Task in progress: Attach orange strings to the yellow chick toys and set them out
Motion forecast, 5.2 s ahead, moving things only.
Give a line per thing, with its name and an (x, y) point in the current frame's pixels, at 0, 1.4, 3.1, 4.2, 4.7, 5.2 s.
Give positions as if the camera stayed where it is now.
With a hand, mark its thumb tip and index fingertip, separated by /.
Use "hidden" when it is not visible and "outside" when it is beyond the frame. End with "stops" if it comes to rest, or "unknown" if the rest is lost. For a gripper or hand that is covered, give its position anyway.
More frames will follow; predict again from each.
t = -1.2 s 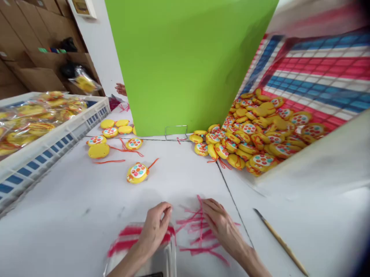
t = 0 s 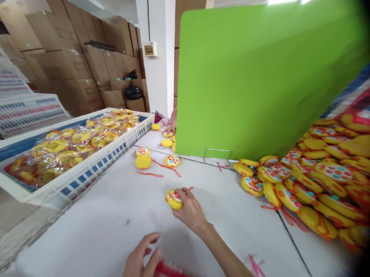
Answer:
yellow chick toy with orange string: (175, 199) (179, 261) outside outside outside outside
left hand: (159, 246)/(160, 236) (160, 267)/(159, 241) (184, 255)/(185, 259) outside outside outside
right hand: (177, 209)/(173, 191) (185, 271)/(182, 248) unknown

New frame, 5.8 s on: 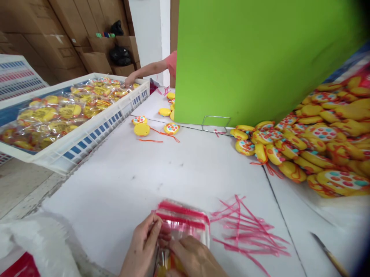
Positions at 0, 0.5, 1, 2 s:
yellow chick toy with orange string: (169, 265) (173, 267) (164, 267) (177, 270)
clear plastic bag with red strip: (171, 248) (172, 247) (165, 256) (176, 253)
left hand: (165, 221)/(166, 234) (150, 225)/(151, 222) (159, 234)/(162, 228) (163, 231)/(162, 238)
right hand: (168, 273)/(166, 246) (187, 230)/(181, 236) (170, 235)/(167, 240) outside/(279, 245)

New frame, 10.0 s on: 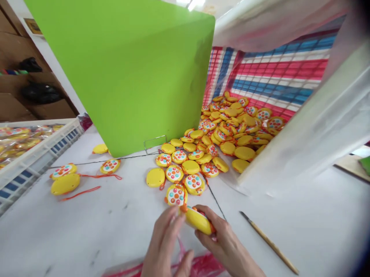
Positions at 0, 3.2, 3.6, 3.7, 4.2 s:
yellow chick toy with orange string: (198, 220) outside outside outside (87, 273)

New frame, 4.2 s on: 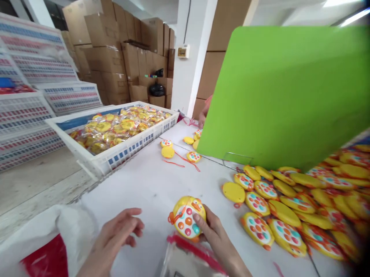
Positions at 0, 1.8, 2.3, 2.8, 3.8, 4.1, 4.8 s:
yellow chick toy with orange string: (188, 218) hidden hidden (138, 242) (169, 186) (175, 184) (176, 183)

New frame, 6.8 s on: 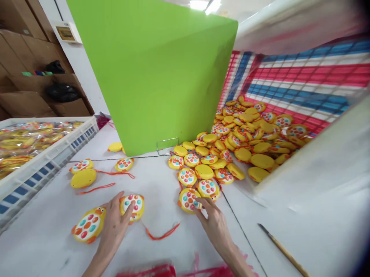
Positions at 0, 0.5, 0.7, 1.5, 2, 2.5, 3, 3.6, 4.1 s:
yellow chick toy with orange string: (132, 207) (123, 210) stops
yellow chick toy with orange string: (190, 200) (178, 220) (173, 223) (173, 232) (178, 235) (169, 235) (171, 236) (174, 240) (139, 200)
left hand: (136, 200)/(128, 192) (178, 210)/(178, 210) (173, 210)/(174, 211) (181, 245)/(167, 212) (179, 244)/(169, 215) (168, 242)/(161, 218) (175, 241)/(164, 217) (170, 245)/(169, 223) (136, 209)/(135, 205)
right hand: (197, 206)/(194, 200) (180, 238)/(170, 238) (187, 236)/(184, 228) (184, 230)/(177, 224) (179, 222)/(181, 213) (174, 235)/(177, 212) (181, 226)/(177, 215) (171, 235)/(171, 221) (206, 196)/(211, 184)

